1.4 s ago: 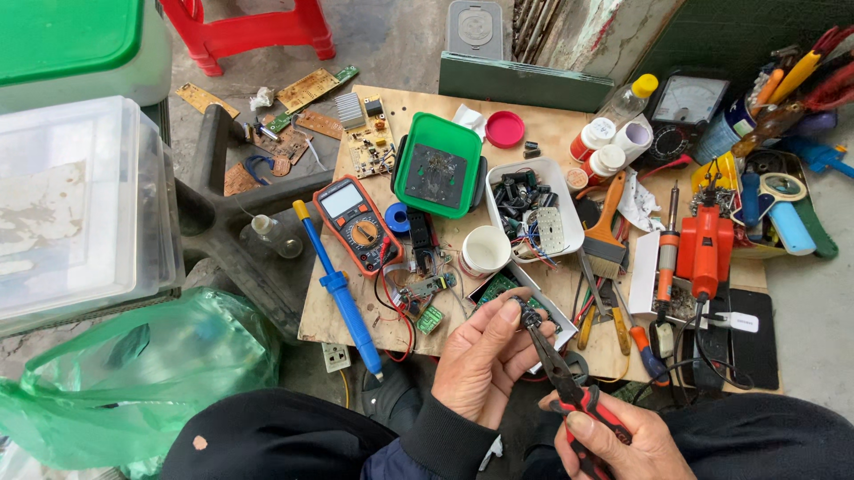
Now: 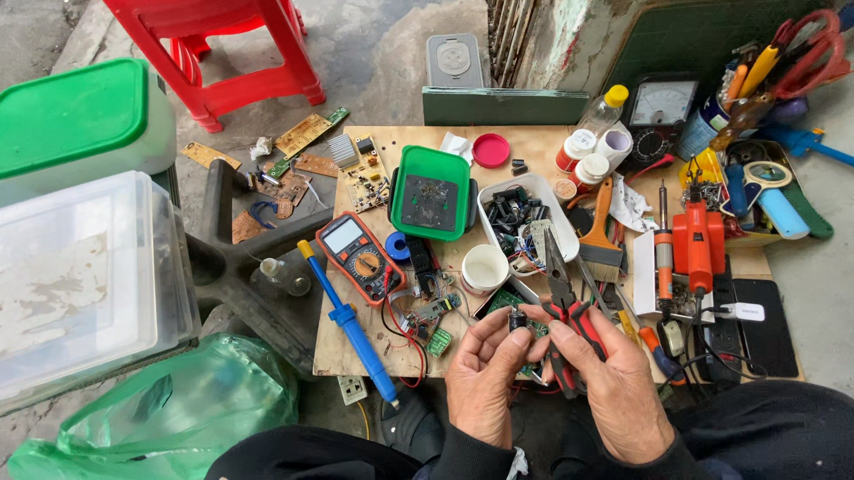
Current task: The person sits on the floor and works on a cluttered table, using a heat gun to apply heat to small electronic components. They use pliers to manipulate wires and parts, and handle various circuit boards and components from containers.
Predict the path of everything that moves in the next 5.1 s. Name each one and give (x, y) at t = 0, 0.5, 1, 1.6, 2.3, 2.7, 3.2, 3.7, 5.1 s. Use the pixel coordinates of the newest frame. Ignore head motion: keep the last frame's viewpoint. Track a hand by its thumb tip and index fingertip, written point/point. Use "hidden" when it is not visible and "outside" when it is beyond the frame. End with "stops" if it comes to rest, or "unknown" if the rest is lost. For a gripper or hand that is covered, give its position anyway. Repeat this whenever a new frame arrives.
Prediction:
red and black needle-nose pliers: (567, 309) (567, 311) (580, 372) (563, 388) (568, 388) (593, 373) (595, 368) (635, 346) (609, 314)
orange soldering gun: (698, 243) (698, 243) (698, 243) (698, 243) (698, 243) (698, 243) (698, 243) (698, 243) (784, 314)
right hand: (556, 324)/(532, 304) (560, 327)/(544, 311) (586, 391)/(559, 383) (571, 416)/(537, 404) (571, 414)/(543, 412) (604, 397)/(566, 387) (603, 393)/(566, 389) (623, 361)/(613, 372) (718, 334)/(697, 332)

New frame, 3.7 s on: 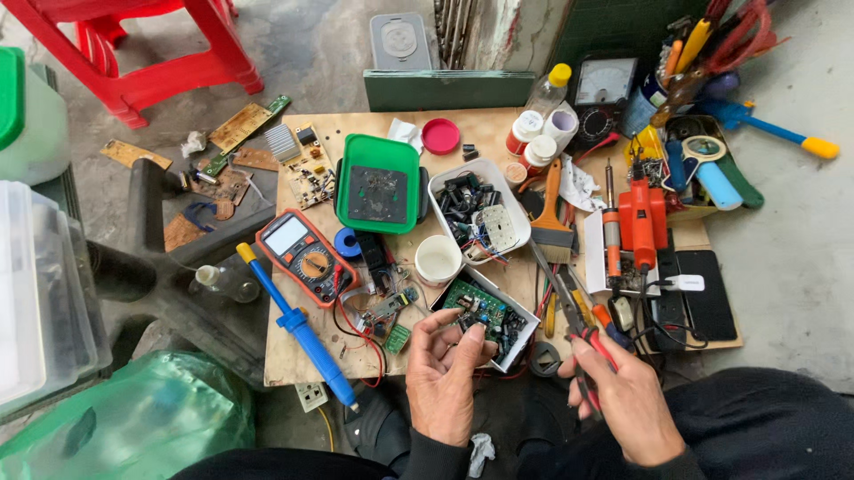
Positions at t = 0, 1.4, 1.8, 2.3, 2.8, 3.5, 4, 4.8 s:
red and black needle-nose pliers: (580, 333) (561, 305) stops
small black capacitor: (467, 321) (478, 306) (474, 309) (480, 309) stops
orange soldering gun: (643, 220) (717, 288) (632, 332) (627, 333) (617, 332) (625, 329) stops
left hand: (476, 331)/(457, 315) (487, 317)/(476, 300) (482, 323)/(469, 299) (489, 321)/(478, 302) (494, 323)/(482, 305) stops
right hand: (576, 343)/(568, 353) (660, 311)/(642, 309) (593, 356)/(581, 369) (590, 359)/(578, 375) (582, 360)/(571, 378) (591, 356)/(574, 379) stops

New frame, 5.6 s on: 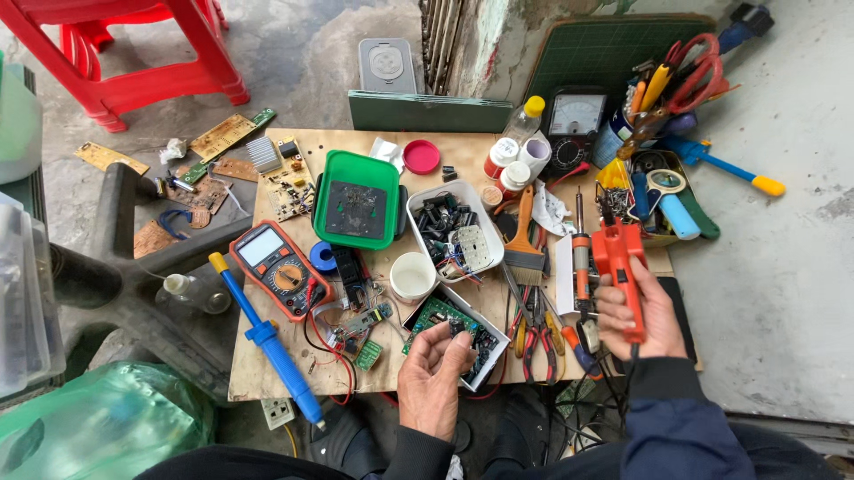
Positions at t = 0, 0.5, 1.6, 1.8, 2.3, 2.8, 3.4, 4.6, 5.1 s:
small black capacitor: (456, 329) (459, 333) (490, 355) (508, 334) hidden hidden (467, 336) stops
orange soldering gun: (621, 260) (609, 251) stops
green circuit board with yellow transformer: (447, 327) (447, 327) (447, 327) (447, 327) (442, 338) (448, 336) (448, 344) (462, 348) (463, 343)
left hand: (463, 337)/(454, 327) (468, 344)/(456, 330) (486, 372)/(480, 349) (415, 383)/(409, 373) (417, 358)/(418, 362) (427, 355)/(425, 362) (427, 349)/(427, 343) (435, 353)/(430, 342) (447, 355)/(440, 343)
right hand: (631, 263)/(610, 280) (621, 244)/(589, 267) (508, 355)/(499, 341) (519, 332)/(513, 325) (477, 311)/(477, 317) (484, 315)/(475, 315) (477, 330)/(470, 328) (477, 349)/(479, 329) (478, 347)/(477, 328)

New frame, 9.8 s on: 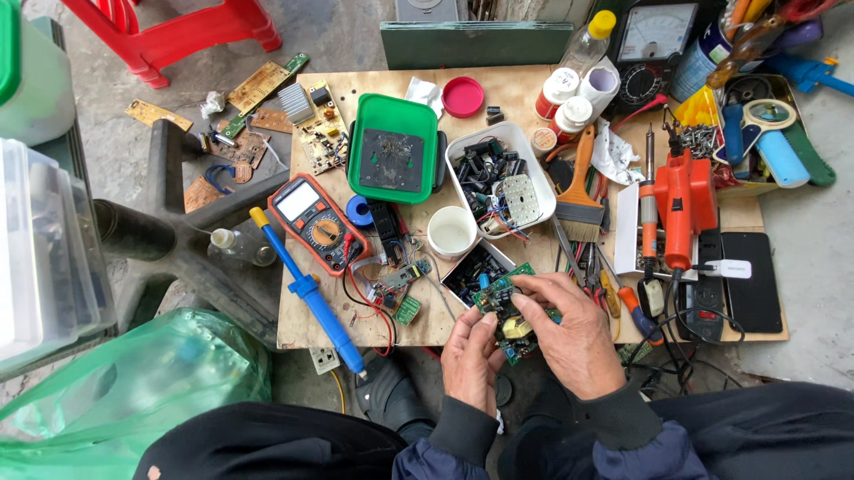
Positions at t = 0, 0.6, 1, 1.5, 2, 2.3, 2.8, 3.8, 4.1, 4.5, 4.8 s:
small black capacitor: (507, 293) (519, 276) (573, 296) hidden hidden hidden (527, 166) (625, 142) (612, 153) hidden hidden
green circuit board with yellow transformer: (514, 313) (495, 305) (489, 295) stops
white perforated LED plate: (519, 199) (519, 199) (519, 199) (519, 199) (519, 199) (519, 199) (519, 199) (514, 204) (455, 134) (466, 146) (483, 164)
left hand: (489, 318)/(484, 307) (472, 312)/(470, 304) (460, 300)/(443, 285) (396, 267)/(393, 185) (466, 289)/(441, 258) (456, 290)/(451, 262) (473, 225)/(474, 183) (510, 200)/(496, 184) (449, 134)/(432, 135) (458, 148)/(450, 129) (488, 135)/(493, 143)
right hand: (519, 299)/(512, 283) (536, 274)/(533, 267) (609, 265)/(575, 267) (498, 178)/(497, 172) (486, 171)/(495, 166) (505, 160)/(513, 147) (526, 182)/(539, 155) (632, 119)/(616, 131) (616, 133)/(598, 142) (567, 227)/(563, 203) (564, 248)/(564, 222)

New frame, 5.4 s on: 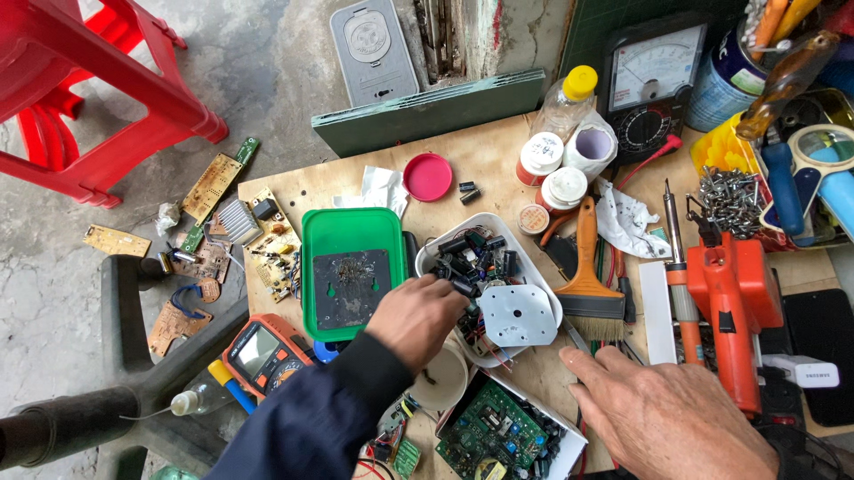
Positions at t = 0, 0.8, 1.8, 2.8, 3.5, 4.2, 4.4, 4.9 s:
left hand: (459, 309)/(451, 319) (460, 317)/(466, 296) (479, 314)/(460, 281) (442, 289)/(434, 266) (458, 307)/(452, 306) (432, 294)/(437, 271) (432, 283)/(429, 302) (444, 284)/(425, 283)
right hand: (581, 398)/(575, 365) (566, 388)/(573, 367) (550, 370)/(557, 350) (549, 373)/(557, 351) (552, 378)/(559, 353) stops

